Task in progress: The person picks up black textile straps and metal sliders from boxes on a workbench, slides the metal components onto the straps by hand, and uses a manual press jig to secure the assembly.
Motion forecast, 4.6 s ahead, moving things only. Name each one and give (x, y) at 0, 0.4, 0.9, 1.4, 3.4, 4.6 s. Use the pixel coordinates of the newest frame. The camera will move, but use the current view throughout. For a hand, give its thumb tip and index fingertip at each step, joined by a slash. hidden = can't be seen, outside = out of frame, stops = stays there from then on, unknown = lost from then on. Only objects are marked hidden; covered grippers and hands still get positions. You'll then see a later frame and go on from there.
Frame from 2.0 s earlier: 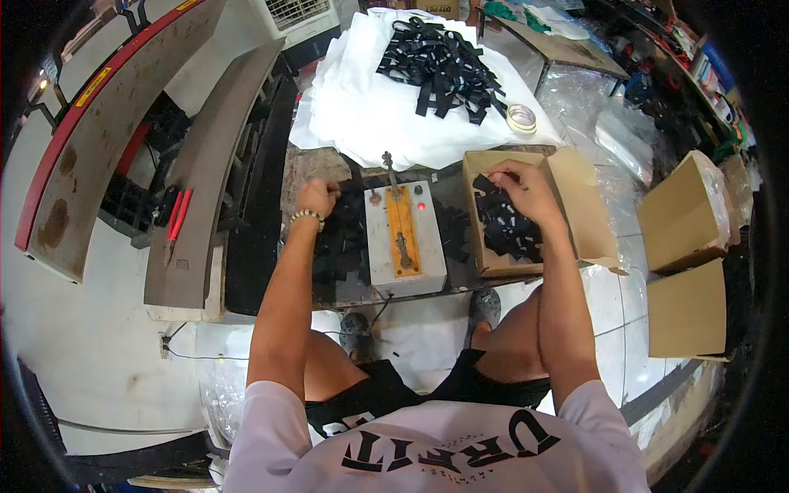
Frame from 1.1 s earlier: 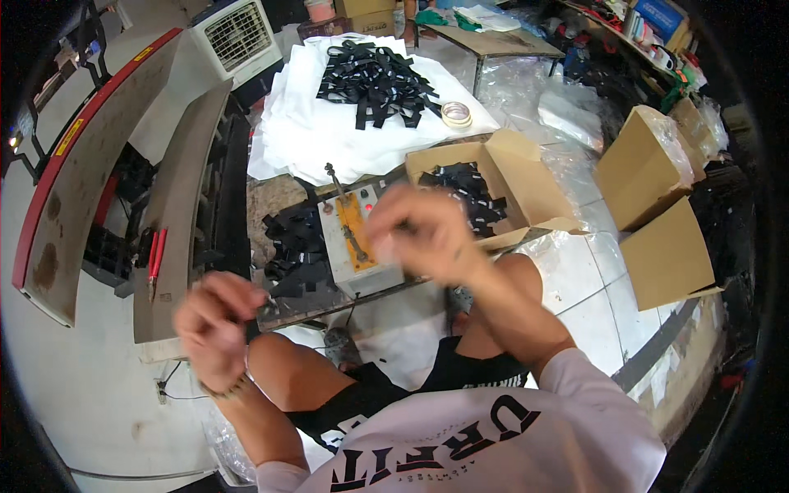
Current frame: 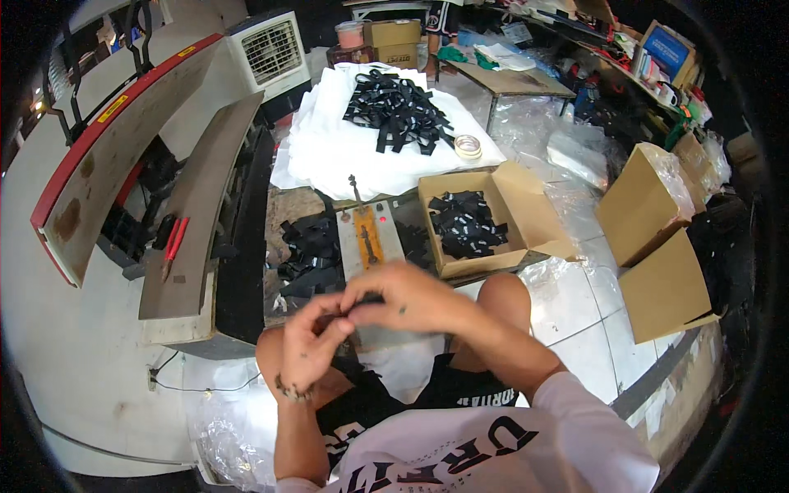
black printed textile strap: (339, 317) (337, 208) (321, 191) (305, 196) (362, 214) (361, 217)
left hand: (351, 321)/(347, 303) (327, 214)/(332, 208) (304, 215)/(299, 216) (299, 228)/(285, 212) (352, 215)/(353, 208) (354, 224)/(358, 210)
right hand: (355, 318)/(352, 305) (349, 202)/(346, 192) (350, 169)/(349, 169) (319, 180)/(316, 171) unknown

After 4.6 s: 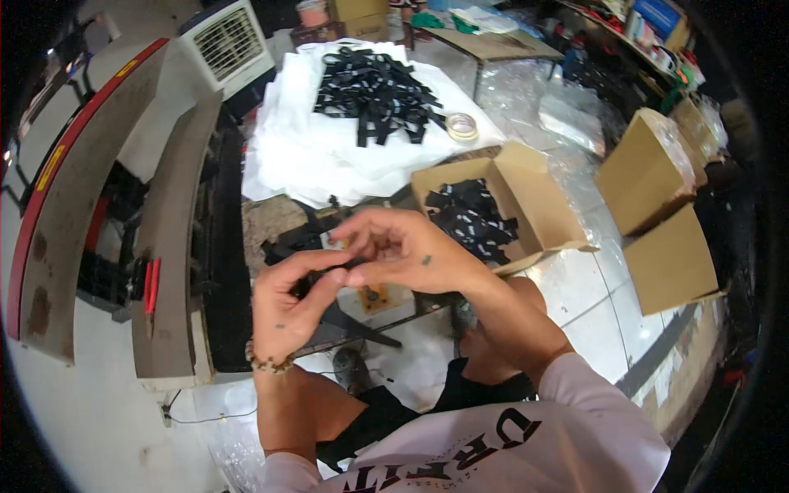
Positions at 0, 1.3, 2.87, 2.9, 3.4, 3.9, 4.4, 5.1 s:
black printed textile strap: (348, 265) (346, 242) (381, 320) (392, 309) (343, 254) (348, 245) stops
left hand: (341, 275)/(343, 256) (333, 249)/(333, 239) (374, 340)/(378, 323) (381, 341)/(385, 322) (328, 266)/(319, 250) (334, 249)/(332, 241) stops
right hand: (353, 281)/(336, 244) (362, 238)/(355, 229) (418, 304)/(398, 261) (410, 348)/(379, 298) (376, 248)/(365, 241) (363, 241)/(357, 232) stops

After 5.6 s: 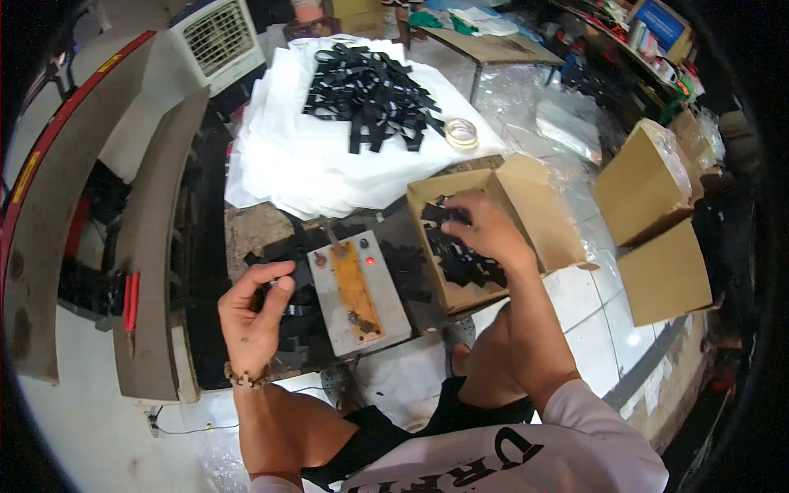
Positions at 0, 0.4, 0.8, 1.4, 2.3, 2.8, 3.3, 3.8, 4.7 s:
black printed textile strap: (300, 276) (343, 279) (340, 270) (344, 268) (314, 273) (354, 292) (342, 270) (348, 268) (348, 266)
left hand: (290, 279)/(289, 266) (323, 290)/(315, 274) (317, 277)/(316, 269) (322, 273)/(323, 265) (304, 275)/(303, 266) (341, 295)/(331, 278) (325, 272)/(324, 262) (332, 268)/(329, 261) (334, 268)/(332, 261)
right hand: (453, 220)/(452, 206) (369, 276)/(356, 251) (369, 261)/(362, 254) (369, 259)/(365, 252) (440, 233)/(438, 218) (360, 302)/(347, 264) (362, 267)/(357, 258) (362, 262)/(358, 250) (363, 262)/(358, 251)

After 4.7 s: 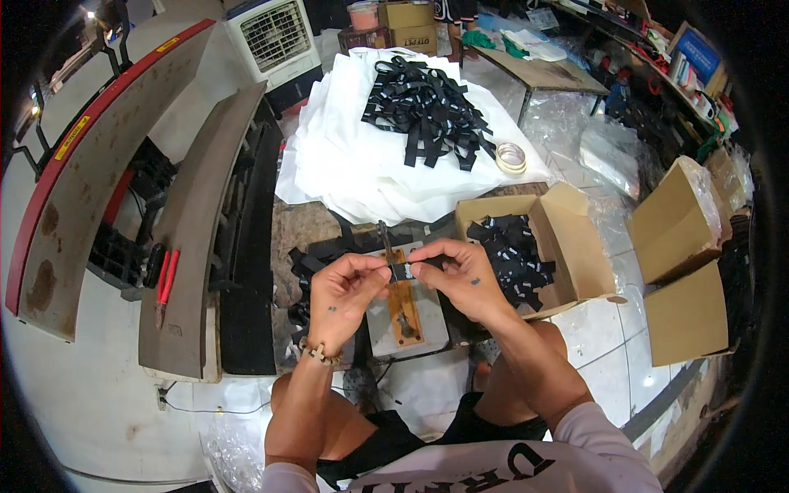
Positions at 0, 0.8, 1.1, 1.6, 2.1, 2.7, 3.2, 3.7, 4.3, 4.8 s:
black printed textile strap: (399, 271) (441, 244) (417, 259) (417, 260) (491, 238) hidden hidden hidden hidden hidden
black printed textile strap: hidden hidden hidden hidden hidden (329, 254) (300, 242) (195, 207) (403, 429) (315, 418)
left hand: (385, 271)/(384, 265) (315, 283)/(314, 273) (366, 282)/(360, 268) (307, 263)/(308, 257) (300, 278)/(300, 273) (319, 259)/(319, 249) (286, 229)/(293, 219) (219, 218)/(233, 222) (379, 441)/(374, 448) (286, 410)/(266, 389)
right hand: (414, 269)/(410, 258) (454, 239)/(448, 230) (436, 257)/(432, 245) (437, 257)/(433, 242) (496, 241)/(497, 236) (456, 394)/(457, 382) (414, 411)/(410, 397) (397, 416)/(390, 402) (433, 421)/(432, 414) (391, 445)/(389, 436)

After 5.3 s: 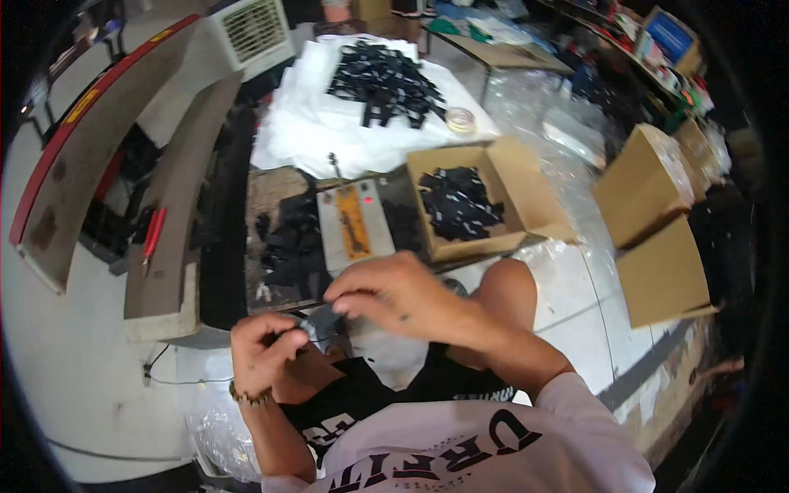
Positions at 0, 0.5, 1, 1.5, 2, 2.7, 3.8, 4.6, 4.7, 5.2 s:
black printed textile strap: (319, 322) (279, 194) (317, 181) (336, 197) (341, 202) (341, 203) (344, 197) (348, 200) stops
left hand: (303, 333)/(296, 331) (276, 201)/(271, 186) (307, 187)/(309, 178) (325, 200)/(325, 191) (329, 205)/(330, 197) (330, 207)/(333, 199) (322, 204)/(319, 195) (326, 204)/(328, 198) stops
right hand: (343, 307)/(336, 295) (302, 182)/(297, 175) (333, 172)/(327, 169) (350, 193)/(345, 187) (354, 197)/(349, 192) (354, 198)/(349, 193) (367, 187)/(359, 184) (371, 189)/(363, 188) stops

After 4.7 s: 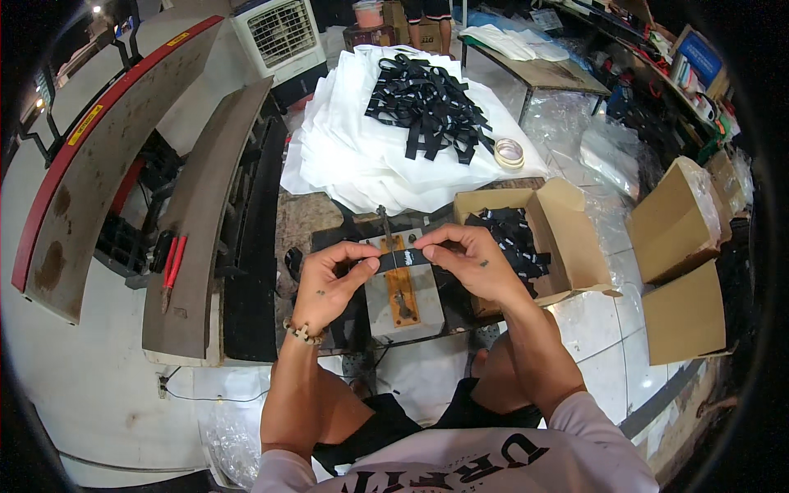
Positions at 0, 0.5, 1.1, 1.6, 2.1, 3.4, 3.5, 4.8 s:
black printed textile strap: (401, 259) (400, 260) (356, 261) (392, 257) (400, 256) (400, 259) (383, 264) (382, 331)
left hand: (375, 262)/(377, 254) (376, 265)/(377, 256) (345, 265)/(347, 251) (365, 262)/(363, 247) (374, 260)/(375, 251) (374, 262)/(377, 254) (373, 263)/(375, 256) (377, 380)/(370, 366)
right hand: (428, 251)/(419, 247) (425, 252)/(417, 249) (489, 236)/(490, 220) (424, 252)/(418, 236) (431, 250)/(424, 242) (429, 253)/(421, 247) (430, 253)/(422, 247) (414, 310)/(395, 264)

